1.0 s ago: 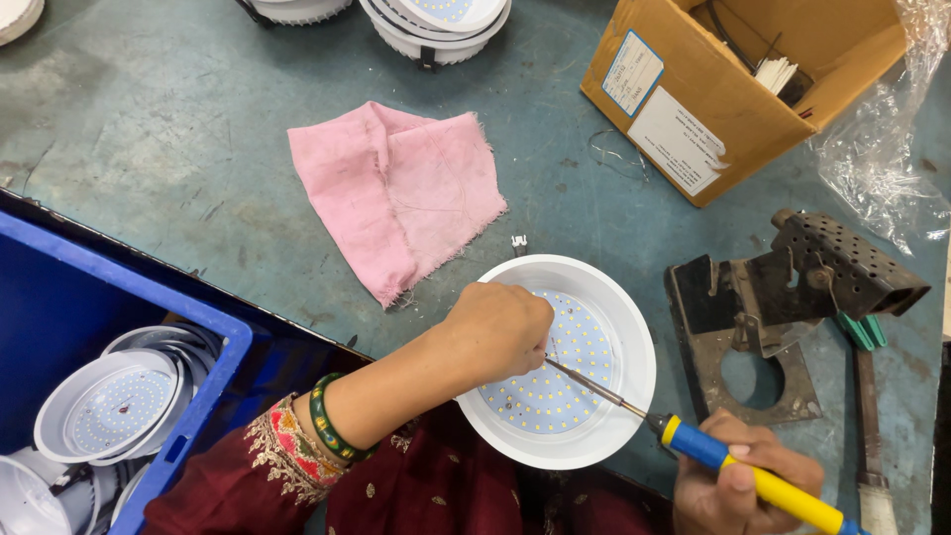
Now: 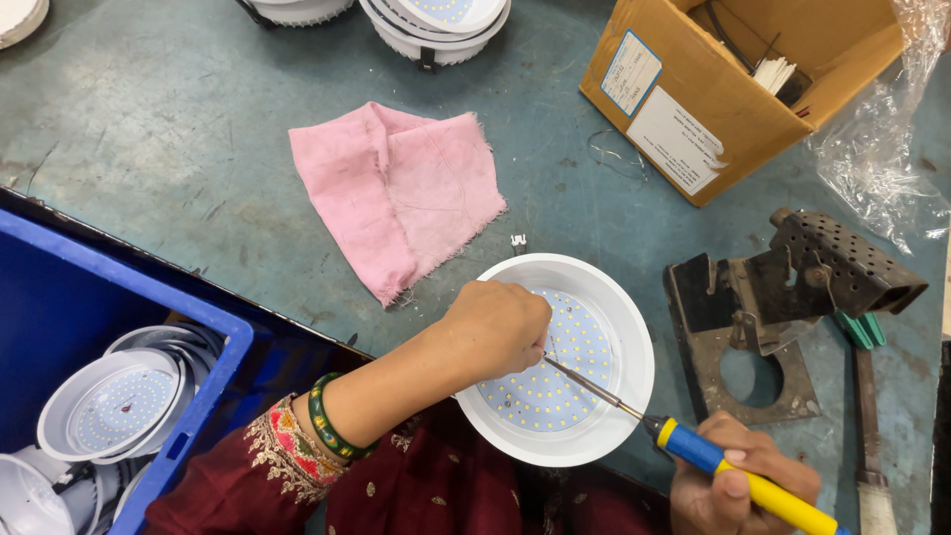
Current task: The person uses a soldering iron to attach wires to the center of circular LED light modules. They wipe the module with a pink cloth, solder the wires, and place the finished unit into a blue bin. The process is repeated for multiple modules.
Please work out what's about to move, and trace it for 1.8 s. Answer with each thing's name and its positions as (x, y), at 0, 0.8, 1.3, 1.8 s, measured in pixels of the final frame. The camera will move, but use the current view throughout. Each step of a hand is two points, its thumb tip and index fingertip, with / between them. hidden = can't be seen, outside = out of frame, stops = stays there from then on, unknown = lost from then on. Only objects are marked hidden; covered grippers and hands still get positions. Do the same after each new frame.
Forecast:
white round LED light module: (553, 360) (553, 360) (553, 360) (417, 335)
blue and yellow soldering iron: (694, 447) (717, 450) (779, 426) hidden
left hand: (529, 353)/(526, 351) (528, 353)/(526, 350) (523, 398)/(539, 360) (378, 487)/(398, 497)
right hand: (734, 477)/(750, 457) (768, 474)/(780, 465) (830, 477)/(829, 451) unknown

